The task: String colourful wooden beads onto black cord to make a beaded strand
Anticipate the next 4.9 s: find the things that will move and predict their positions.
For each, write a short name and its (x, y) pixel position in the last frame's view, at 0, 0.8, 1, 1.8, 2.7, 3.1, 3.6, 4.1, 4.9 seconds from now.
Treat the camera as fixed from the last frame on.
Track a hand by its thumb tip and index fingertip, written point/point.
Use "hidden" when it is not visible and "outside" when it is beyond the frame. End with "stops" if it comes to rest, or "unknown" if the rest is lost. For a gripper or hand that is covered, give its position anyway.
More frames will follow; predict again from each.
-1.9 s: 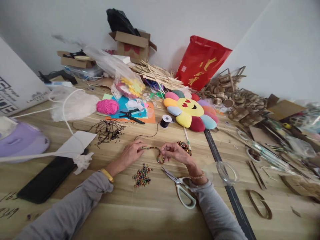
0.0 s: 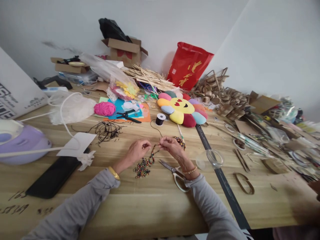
colourful beaded strand on black cord: (152, 156) (159, 160) (158, 161) (154, 153) (155, 176) (155, 178) (153, 179) (153, 180) (151, 173)
left hand: (150, 147)/(152, 149) (160, 152)/(161, 153) (161, 151)/(161, 153) (162, 143)/(161, 147) (156, 179)/(153, 183) (155, 181)/(153, 184) (152, 181)/(153, 184) (153, 180)/(153, 184) (151, 173)/(153, 176)
right hand: (160, 143)/(161, 143) (170, 156)/(171, 159) (170, 157)/(171, 160) (162, 142)/(162, 145) (162, 169)/(162, 171) (162, 172)/(159, 170) (157, 178)/(153, 180) (158, 179)/(155, 183) (155, 173)/(154, 176)

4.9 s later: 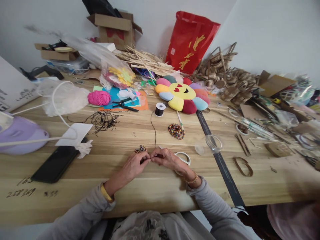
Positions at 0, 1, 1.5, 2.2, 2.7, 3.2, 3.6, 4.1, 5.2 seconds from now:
colourful beaded strand on black cord: (148, 159) (143, 174) stops
left hand: (149, 160)/(150, 162) (129, 178)/(131, 186) unknown

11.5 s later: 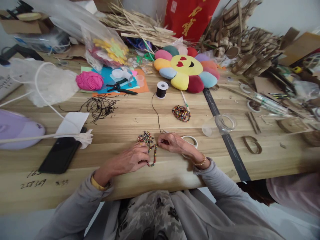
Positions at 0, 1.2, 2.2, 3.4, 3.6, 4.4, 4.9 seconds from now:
left hand: (149, 162)/(148, 167) (154, 165)/(151, 167) (156, 162)/(154, 165) (155, 162)/(157, 163) (154, 161)/(157, 161) (155, 160)/(157, 161) (154, 157)/(157, 157)

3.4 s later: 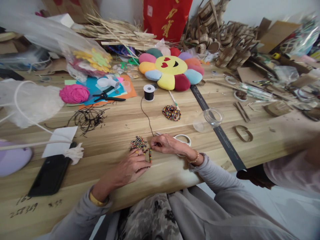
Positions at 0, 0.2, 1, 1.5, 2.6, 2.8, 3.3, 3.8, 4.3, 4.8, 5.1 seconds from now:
colourful beaded strand on black cord: (149, 157) (149, 157) (149, 157) (148, 159) (148, 160) (148, 160) (148, 161) (145, 163) (144, 161) stops
left hand: (149, 167)/(152, 168) (148, 166)/(152, 165) (149, 165)/(152, 165) (148, 162)/(152, 161) (146, 159)/(151, 158) (146, 159)/(151, 157) (146, 156)/(151, 154) (150, 149)/(150, 152) (147, 150)/(147, 154) stops
right hand: (154, 147)/(154, 149) (154, 146)/(154, 149) (154, 147)/(153, 148) (154, 147)/(153, 149) (155, 147)/(154, 149) (155, 147)/(154, 149) (155, 147)/(154, 149) (152, 149)/(151, 151) (160, 142)/(157, 141) (159, 138)/(161, 138) (150, 148)/(154, 152)

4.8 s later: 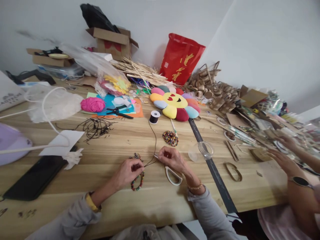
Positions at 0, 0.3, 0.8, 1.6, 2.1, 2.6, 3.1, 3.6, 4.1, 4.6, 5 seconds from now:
colourful beaded strand on black cord: (138, 181) (138, 180) (139, 180) (142, 179) stops
left hand: (143, 168)/(142, 172) (144, 167)/(143, 171) (146, 169)/(146, 174) (134, 156)/(135, 157) (140, 162)/(142, 166) (141, 163)/(142, 166) (142, 164)/(141, 168) (142, 162)/(143, 166) (142, 163)/(141, 163) stops
right hand: (157, 159)/(159, 159) (148, 167)/(150, 171) (147, 166)/(150, 166) (150, 173)/(151, 174) (150, 161)/(153, 163) (151, 161)/(153, 162) (150, 162)/(151, 161) (151, 160)/(151, 162) (150, 161)/(152, 163) stops

